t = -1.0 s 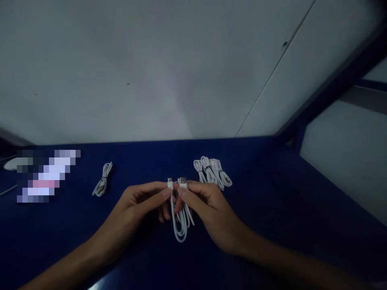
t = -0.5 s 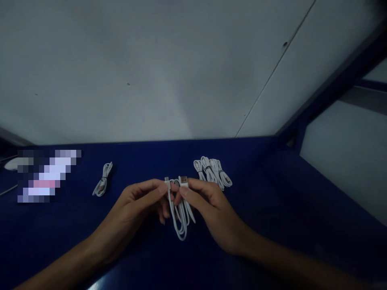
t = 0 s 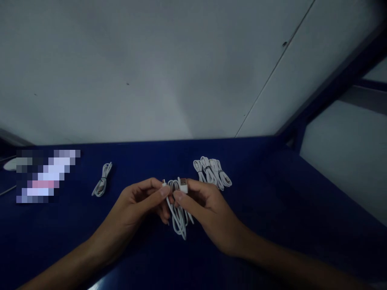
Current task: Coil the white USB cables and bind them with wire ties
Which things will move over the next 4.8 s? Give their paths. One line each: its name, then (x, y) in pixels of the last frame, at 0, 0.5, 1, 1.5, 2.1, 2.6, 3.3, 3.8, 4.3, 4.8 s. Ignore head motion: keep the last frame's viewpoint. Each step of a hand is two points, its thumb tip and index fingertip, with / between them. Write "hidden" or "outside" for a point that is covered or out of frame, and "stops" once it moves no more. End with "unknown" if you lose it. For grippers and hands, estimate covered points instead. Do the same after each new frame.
left hand: (171, 187)/(172, 201) (172, 194)/(168, 203) (172, 193)/(164, 203) (175, 201)/(173, 203) (175, 200)/(171, 204) (174, 197)/(177, 204) (173, 197)/(173, 207) stops
right hand: (173, 190)/(168, 206) (179, 185)/(176, 210) (183, 181)/(179, 216) (173, 190)/(178, 231) (177, 188)/(179, 226) stops

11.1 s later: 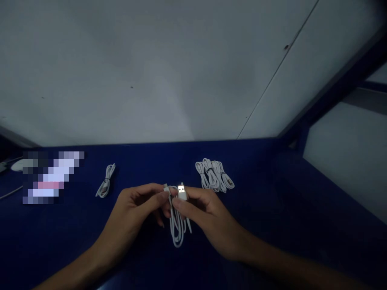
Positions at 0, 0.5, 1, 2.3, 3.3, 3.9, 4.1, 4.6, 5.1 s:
white USB cable: (177, 215) (177, 214) (178, 213) (174, 199) (175, 187) (174, 192) (175, 191) (180, 193) (180, 189)
left hand: (172, 190)/(177, 198) (171, 190)/(178, 200) (178, 200)/(176, 201) (173, 191)/(192, 193) (162, 180)/(178, 181) (167, 183)/(179, 179) (166, 182)/(176, 178) (166, 182)/(181, 178) (163, 181)/(181, 186)
right hand: (172, 200)/(168, 218) (174, 193)/(174, 220) (178, 189)/(184, 220) (177, 195)/(179, 204) (185, 181)/(192, 196) (188, 185)/(187, 194) (188, 184)/(191, 197) (192, 183)/(203, 199) (197, 165)/(191, 174)

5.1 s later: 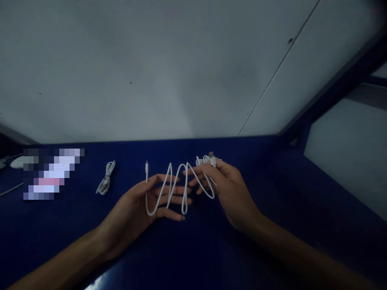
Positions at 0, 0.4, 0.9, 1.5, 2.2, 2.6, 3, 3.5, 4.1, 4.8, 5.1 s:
left hand: (163, 177)/(181, 182) (159, 175)/(174, 174) (158, 175)/(171, 169) (155, 175)/(170, 169) (171, 184)/(178, 173) (171, 188)/(178, 172) (171, 187)/(173, 170) (169, 186)/(172, 170) (168, 185)/(172, 169) (165, 186)/(169, 167) (164, 187)/(168, 169)
right hand: (198, 161)/(192, 170) (207, 156)/(199, 156) (203, 159)/(191, 159) (203, 159)/(190, 159) (204, 160)/(191, 159) (204, 159)/(191, 158) (206, 156)/(193, 158) (208, 157)/(199, 160) (205, 158)/(194, 161) stops

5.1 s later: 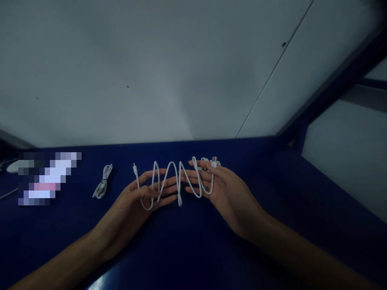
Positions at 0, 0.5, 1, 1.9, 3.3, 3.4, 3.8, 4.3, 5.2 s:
white USB cable: (178, 182) (178, 182) (179, 182) (178, 183) (173, 187) (171, 187) (170, 195) (167, 201) (176, 223)
left hand: (163, 190)/(167, 171) (161, 190)/(166, 171) (160, 190)/(166, 170) (160, 191)/(166, 171) (166, 183)/(171, 170) (167, 182)/(174, 170) (173, 193)/(187, 189) (185, 217)/(184, 215) (183, 213)/(180, 239)
right hand: (202, 161)/(193, 163) (203, 161)/(193, 163) (203, 161)/(192, 163) (202, 162)/(191, 164) (185, 179)/(182, 199) (184, 181)/(181, 201) (174, 200)/(166, 197) (174, 207)/(168, 184) (179, 202)/(188, 220)

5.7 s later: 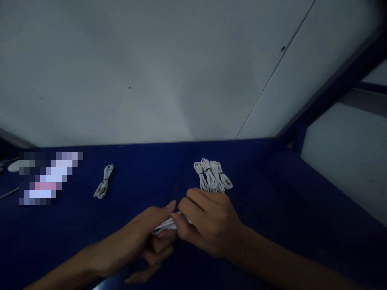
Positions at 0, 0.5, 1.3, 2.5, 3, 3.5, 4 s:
white USB cable: (172, 222) (176, 220) (177, 226) (178, 239) (170, 189) (154, 181) (156, 177)
left hand: (176, 204)/(160, 244) (176, 201)/(176, 226) (181, 213)/(165, 244) (187, 226)/(172, 257) (169, 189)/(158, 212) (158, 177)/(152, 199) (159, 176)/(163, 186)
right hand: (175, 209)/(179, 215) (178, 203)/(184, 216) (179, 205)/(190, 220) (180, 220)/(195, 236) unknown

